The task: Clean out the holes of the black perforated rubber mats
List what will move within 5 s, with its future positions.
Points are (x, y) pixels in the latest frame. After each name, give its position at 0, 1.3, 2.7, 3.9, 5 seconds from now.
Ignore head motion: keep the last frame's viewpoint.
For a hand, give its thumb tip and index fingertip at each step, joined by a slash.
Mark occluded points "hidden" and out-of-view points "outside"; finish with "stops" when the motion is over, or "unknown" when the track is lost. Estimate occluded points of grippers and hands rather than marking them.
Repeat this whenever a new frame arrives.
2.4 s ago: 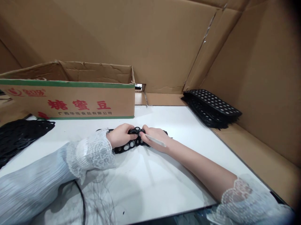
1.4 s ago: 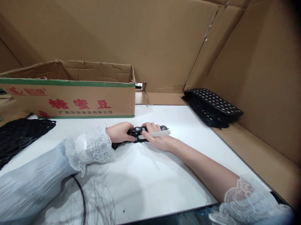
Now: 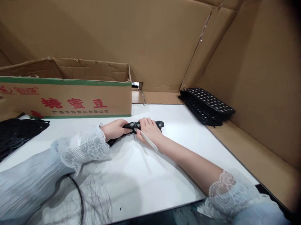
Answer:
white pen-shaped tool: (148, 139) (152, 126) (151, 126) (152, 126) (146, 130)
right hand: (139, 131)/(140, 125) (141, 125)/(144, 131) (138, 126)/(142, 132) (141, 123)/(142, 130) (135, 127)/(138, 136)

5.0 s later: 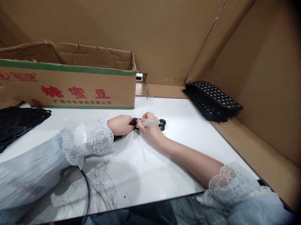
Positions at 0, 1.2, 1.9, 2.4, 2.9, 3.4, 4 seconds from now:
black perforated rubber mat: (134, 124) (137, 124) (139, 128) (138, 122) (139, 126) stops
white pen-shaped tool: (149, 124) (161, 117) (160, 118) (160, 114) (156, 115) (155, 115) (153, 113)
left hand: (134, 127)/(133, 129) (139, 127)/(137, 129) (139, 132)/(141, 123) (140, 127)/(139, 126) (141, 130)/(140, 130) stops
right hand: (138, 120)/(141, 129) (149, 116)/(152, 126) (149, 117)/(151, 122) (150, 113)/(149, 119) (151, 118)/(151, 119) (151, 120)/(152, 116) (149, 123)/(149, 120)

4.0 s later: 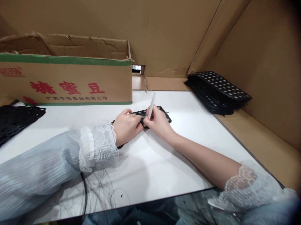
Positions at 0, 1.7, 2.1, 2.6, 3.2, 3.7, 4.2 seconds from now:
black perforated rubber mat: (139, 119) (132, 125) (138, 127) (134, 129) (134, 130) (132, 130) (131, 130)
white pen-shaped tool: (151, 107) (154, 108) (163, 99) (157, 110) (163, 115) (162, 115) (154, 125)
left hand: (140, 123)/(137, 126) (132, 124)/(130, 117) (138, 119)/(136, 117) (134, 121)/(137, 121) (132, 116)/(141, 117) (138, 117)/(140, 120) (137, 117)/(135, 121)
right hand: (148, 118)/(147, 114) (151, 110)/(151, 110) (157, 103)/(156, 102) (150, 109)/(153, 113) (151, 112)/(152, 122) (149, 115)/(149, 122) (142, 117)/(145, 122)

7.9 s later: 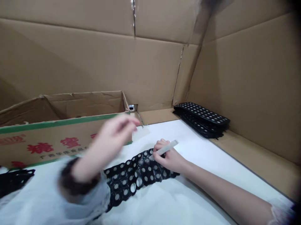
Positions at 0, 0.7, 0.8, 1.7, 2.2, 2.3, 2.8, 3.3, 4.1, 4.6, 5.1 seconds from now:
black perforated rubber mat: (134, 174) (140, 175) (140, 176) (140, 176) (139, 175) (140, 175) (138, 173) (140, 176) (138, 176) stops
white pen-shaped tool: (165, 149) (165, 150) (165, 151) (162, 147) (163, 146) (163, 148) (157, 157) (165, 148) (162, 154) (158, 155) (159, 155)
right hand: (154, 153)/(155, 157) (155, 156)/(156, 160) (155, 157)/(156, 161) (154, 152)/(157, 155) (154, 152)/(157, 156) (154, 153)/(157, 156) (150, 156)/(150, 156) (154, 154)/(159, 159) (151, 161)/(155, 165) stops

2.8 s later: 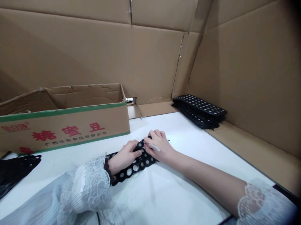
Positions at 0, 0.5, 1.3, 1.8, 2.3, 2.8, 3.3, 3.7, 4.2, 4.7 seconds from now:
black perforated rubber mat: (135, 160) (137, 162) (134, 162) (134, 162) (133, 162) (131, 161) (129, 162) (130, 162) (129, 163) (126, 163)
white pen-shaped tool: (153, 146) (160, 137) (157, 143) (154, 144) (155, 143) (156, 146) (158, 146) (157, 147) (155, 151) (157, 149)
left hand: (141, 151)/(143, 148) (146, 157)/(147, 148) (138, 154)/(133, 150) (138, 154)/(134, 155) (139, 160)/(143, 157) (139, 159)/(140, 157) (139, 160)/(140, 158) (140, 159)/(140, 158) (139, 156)/(141, 154) (135, 162)/(133, 159)
right hand: (146, 145)/(147, 146) (150, 143)/(154, 147) (146, 149)/(150, 152) (146, 150)/(150, 153) (145, 148)/(149, 152) (145, 149)/(148, 153) (146, 148)/(149, 153) (143, 149)/(149, 154) (143, 148)/(148, 151) (145, 154)/(153, 159)

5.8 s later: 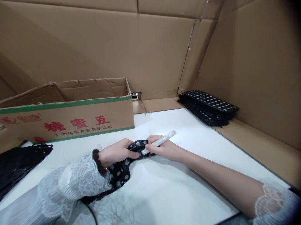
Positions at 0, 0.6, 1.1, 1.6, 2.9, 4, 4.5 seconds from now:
white pen-shaped tool: (159, 142) (158, 140) (160, 143) (160, 144) (164, 138) (155, 148) (160, 138)
left hand: (140, 156)/(140, 157) (141, 155)/(142, 157) (141, 156)/(140, 156) (141, 156)/(142, 156) (143, 146)/(142, 146) (141, 144)/(138, 149) (136, 140)/(132, 141)
right hand: (148, 147)/(153, 153) (148, 144)/(151, 152) (147, 146)/(151, 154) (147, 146)/(151, 151) (151, 138)/(153, 146) (144, 140)/(147, 144) (149, 136)/(153, 142)

